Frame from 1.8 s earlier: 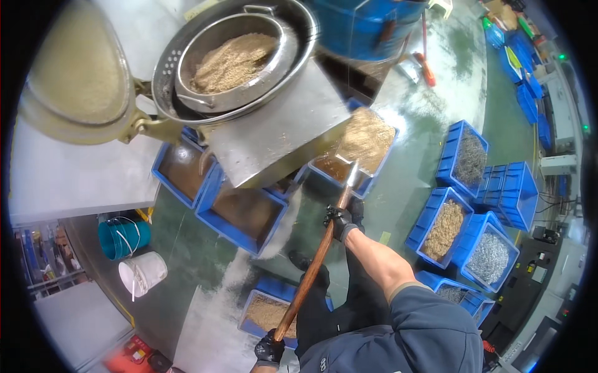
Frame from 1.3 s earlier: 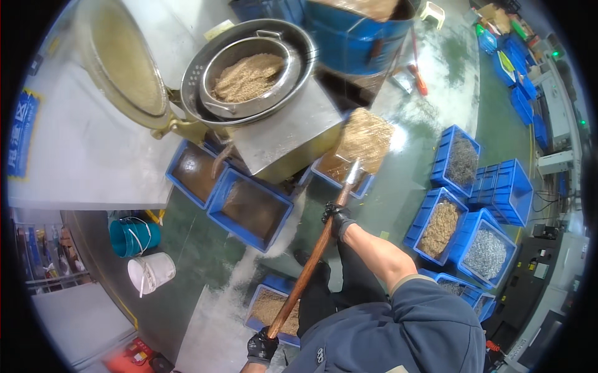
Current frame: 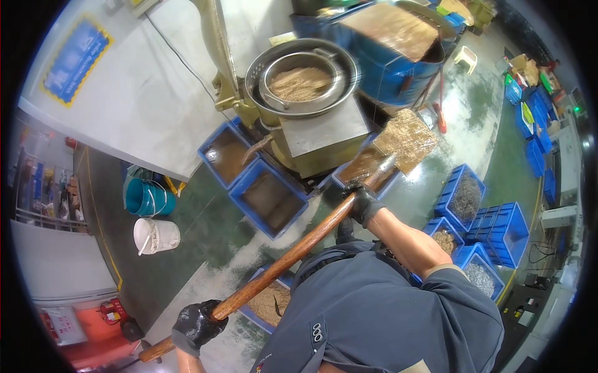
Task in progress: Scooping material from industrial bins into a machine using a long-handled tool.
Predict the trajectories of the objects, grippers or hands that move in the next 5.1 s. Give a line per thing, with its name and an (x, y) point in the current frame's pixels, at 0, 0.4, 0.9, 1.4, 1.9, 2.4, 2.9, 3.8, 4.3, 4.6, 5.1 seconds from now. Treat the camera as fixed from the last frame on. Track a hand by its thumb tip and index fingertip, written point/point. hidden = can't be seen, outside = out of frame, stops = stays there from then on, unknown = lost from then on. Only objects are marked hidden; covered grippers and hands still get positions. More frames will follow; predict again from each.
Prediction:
long wooden-handled shovel: (318, 233) (318, 232) (320, 228) (303, 209) (273, 171) (286, 197) (282, 174) (254, 201) (311, 214) (320, 232) (312, 208)
left hand: (225, 319)/(222, 308) (224, 316)/(221, 305) (222, 317)/(218, 304) (236, 338)/(232, 326) (277, 319)/(257, 309) (286, 312)/(274, 303) (272, 302)/(260, 285) (235, 344)/(222, 332) (256, 318)/(250, 313) (253, 299)/(249, 295) (280, 221)/(296, 199)
right hand: (350, 182)/(349, 183) (353, 180)/(350, 181) (356, 172)/(357, 176) (324, 146)/(327, 151) (268, 102)/(267, 112) (273, 137)/(273, 142) (271, 118)/(272, 125) (253, 145)/(256, 153) (322, 180)/(315, 179) (334, 193)/(333, 195) (326, 191)/(320, 193)

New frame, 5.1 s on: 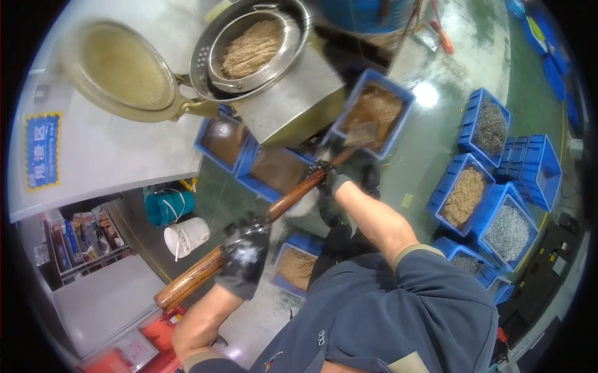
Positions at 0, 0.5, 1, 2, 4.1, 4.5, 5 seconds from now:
long wooden-handled shovel: (301, 190) (305, 203) (343, 186) (353, 183) (300, 232) (268, 223) (218, 215)
left hand: (251, 234)/(260, 206) (241, 289)/(234, 260) (294, 269)/(290, 243) (314, 259)/(313, 256) (215, 338)/(208, 332) (233, 347)/(228, 339) (270, 357)/(252, 352)
right hand: (323, 156)/(317, 159) (326, 166)/(316, 169) (360, 149)/(356, 153) (358, 158)/(358, 157) (321, 166)/(318, 169) (277, 143)/(276, 158) (198, 125)/(202, 133)

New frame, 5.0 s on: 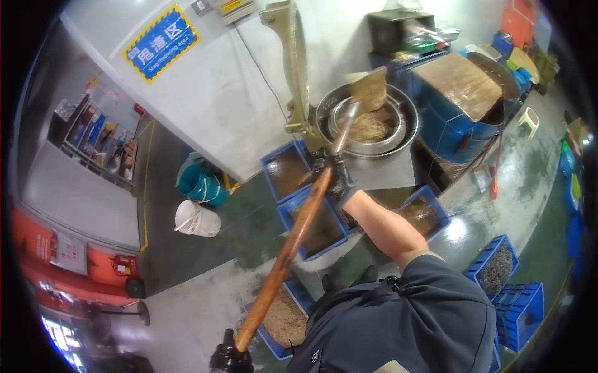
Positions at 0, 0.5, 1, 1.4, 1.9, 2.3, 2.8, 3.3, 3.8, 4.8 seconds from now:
long wooden-handled shovel: (308, 213) (322, 225) (320, 227) (322, 220) (350, 244) (364, 259) (372, 254) (373, 255) (358, 265) (341, 265)
left hand: (242, 349)/(230, 335) (262, 350)/(258, 342) (260, 344)/(258, 340) (265, 340)/(262, 339) (264, 327)/(261, 326) (268, 309)/(265, 307) (306, 285)/(306, 282) (307, 293)/(308, 285) (319, 283)/(320, 277) (321, 277)/(320, 270)
right hand: (328, 150)/(326, 156) (327, 183)/(326, 185) (327, 183)/(326, 187) (321, 194)/(319, 195) (360, 217)/(358, 218) (377, 241)/(375, 243) (375, 250)/(375, 248) (374, 250)/(373, 251) (375, 254)/(375, 255) (349, 259)/(347, 261)

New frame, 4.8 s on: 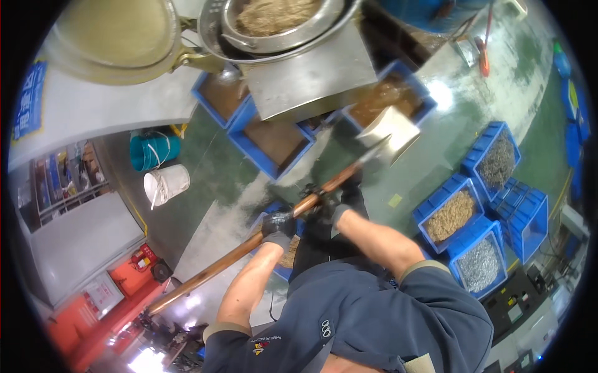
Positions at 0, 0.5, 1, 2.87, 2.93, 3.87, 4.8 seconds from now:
long wooden-handled shovel: (301, 207) (221, 237) (164, 177) (171, 84) (171, 84) hidden hidden
left hand: (287, 220)/(284, 210) (221, 245)/(223, 241) (196, 168)/(198, 163) (298, 150)/(296, 140) (297, 141)/(298, 124) (296, 23)/(282, 26) (282, 31)/(272, 35)
right hand: (315, 185)/(313, 187) (307, 143)/(302, 131) (275, 58)/(272, 48) (333, 101)/(328, 90) (377, 117)/(371, 111) (451, 5)/(452, 5) (448, 89)/(443, 92)

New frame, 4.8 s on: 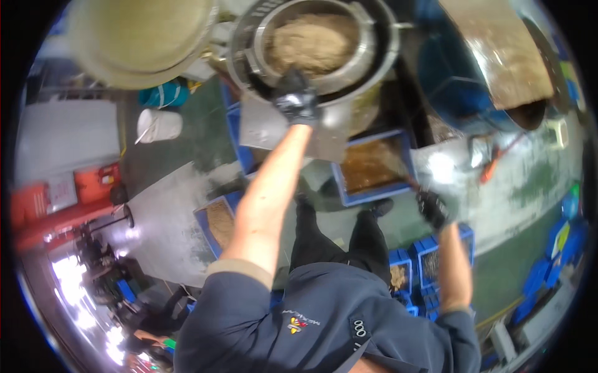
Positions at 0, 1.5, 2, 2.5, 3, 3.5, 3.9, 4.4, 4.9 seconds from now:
blue bin of oily brass chips: (374, 168) (371, 172) (372, 174) (372, 175) (371, 177) (376, 178) stops
small hand scraper: (413, 184) (338, 162) (349, 191) (352, 213) (373, 201) (381, 200) (371, 203) (386, 188) (386, 183)
left hand: (293, 74)/(284, 71) (333, 193)/(332, 187) (334, 199)/(332, 191) (338, 197)/(333, 192) (339, 201)/(338, 197) (345, 200)/(343, 195) (354, 200)/(349, 195) (355, 199)/(352, 195) (356, 205)/(352, 199)
right hand: (423, 186)/(418, 186) (337, 167)/(336, 166) (351, 197)/(349, 197) (355, 217)/(354, 216) (381, 203)/(382, 205) (379, 206)/(379, 203) (375, 210)/(376, 210) (388, 200)/(388, 200) (389, 186)/(391, 186)

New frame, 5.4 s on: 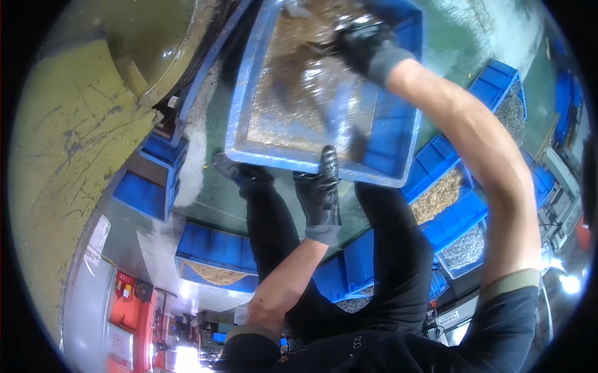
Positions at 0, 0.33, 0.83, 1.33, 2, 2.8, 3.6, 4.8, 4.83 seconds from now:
blue bin of oily brass chips: (322, 89) (328, 83) (338, 76) (320, 85) (330, 80) (319, 85) (330, 84) stops
small hand scraper: (325, 48) (316, 92) (295, 100) (334, 67) (372, 45) (285, 95) (282, 128) (360, 145) (369, 127)
left hand: (327, 175)/(312, 153) (332, 176)/(319, 154) (337, 169)/(327, 155) (326, 167)/(318, 155) (327, 170)/(326, 150) (314, 172)/(322, 153) (319, 178)/(316, 163) (329, 175)/(310, 151) (330, 176)/(310, 150)
right hand: (337, 51)/(342, 50) (330, 116)/(325, 102) (317, 115)/(315, 102) (349, 92)/(349, 79) (381, 71)/(378, 61) (325, 90)/(315, 83) (296, 137)/(298, 133) (386, 124)/(388, 122) (388, 117)/(394, 116)

